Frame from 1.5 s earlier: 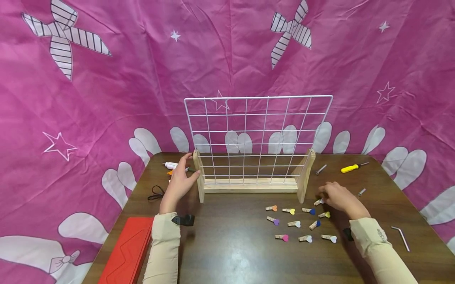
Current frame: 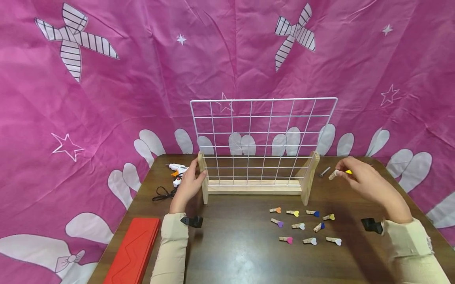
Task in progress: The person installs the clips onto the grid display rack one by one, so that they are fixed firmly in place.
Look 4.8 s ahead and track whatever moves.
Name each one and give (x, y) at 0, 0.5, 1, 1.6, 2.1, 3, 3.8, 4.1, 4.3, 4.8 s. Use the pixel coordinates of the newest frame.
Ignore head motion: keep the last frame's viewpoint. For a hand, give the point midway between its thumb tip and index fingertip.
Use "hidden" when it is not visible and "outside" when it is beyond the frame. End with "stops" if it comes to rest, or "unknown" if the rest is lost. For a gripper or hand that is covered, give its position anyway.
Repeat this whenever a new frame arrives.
white heart wooden clip: (333, 174) (334, 148) (322, 130) (298, 115) (275, 98) (219, 88) (196, 95) stops
right hand: (336, 173) (338, 146) (326, 127) (303, 109) (279, 93) (220, 84) (198, 89) (196, 90) (195, 91) (208, 88)

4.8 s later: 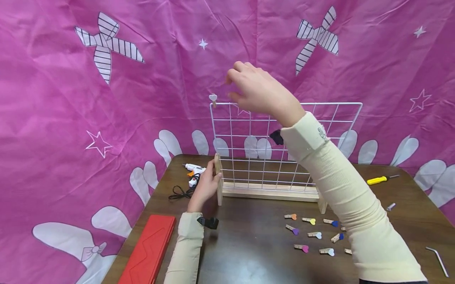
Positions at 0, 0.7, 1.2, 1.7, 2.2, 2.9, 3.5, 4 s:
orange heart wooden clip: (291, 216) (291, 216) (291, 216) (291, 216) (291, 216) (290, 214) (283, 195) (277, 178)
right hand: (228, 91) (274, 131) (285, 170) (292, 203) (292, 215) (293, 214) (283, 193) (278, 177)

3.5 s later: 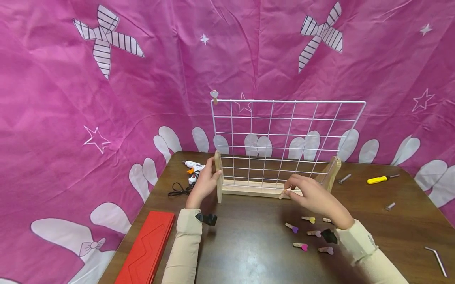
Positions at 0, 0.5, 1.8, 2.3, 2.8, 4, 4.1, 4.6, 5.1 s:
orange heart wooden clip: (284, 194) (278, 177) (253, 125) (240, 104) (232, 94) (230, 97) stops
right hand: (283, 192) (280, 176) (256, 120) (243, 97) (235, 88) (248, 98) (251, 103) (278, 130) (292, 158)

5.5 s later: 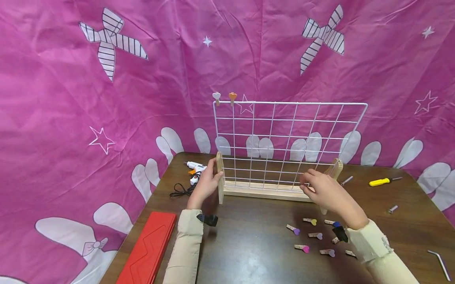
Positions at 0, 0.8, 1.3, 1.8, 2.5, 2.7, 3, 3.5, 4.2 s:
yellow heart wooden clip: (310, 221) (310, 221) (310, 220) (302, 209) (283, 167) (279, 149) (265, 119) (248, 96) (245, 98)
right hand: (299, 187) (314, 224) (314, 223) (303, 210) (286, 164) (281, 145) (268, 114) (252, 87) (250, 93)

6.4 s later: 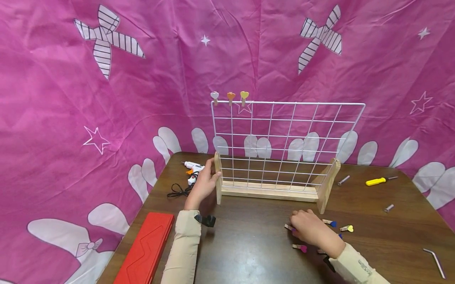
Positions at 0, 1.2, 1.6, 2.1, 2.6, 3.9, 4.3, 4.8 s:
purple heart wooden clip: (291, 229) (281, 169) (272, 113) (261, 99) stops
right hand: (293, 232) (283, 168) (276, 108) (264, 93) (269, 95) (323, 209) (332, 224) (332, 227)

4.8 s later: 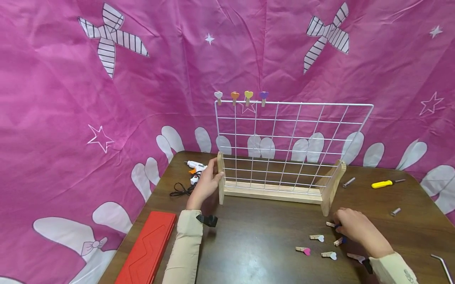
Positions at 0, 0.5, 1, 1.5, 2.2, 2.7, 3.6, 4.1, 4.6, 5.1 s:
dark blue heart wooden clip: (332, 225) (326, 223) (311, 192) (296, 134) (282, 97) stops
right hand: (337, 230) (326, 223) (312, 189) (298, 130) (285, 92) (280, 95) (312, 163) (338, 213) (354, 234) (356, 233)

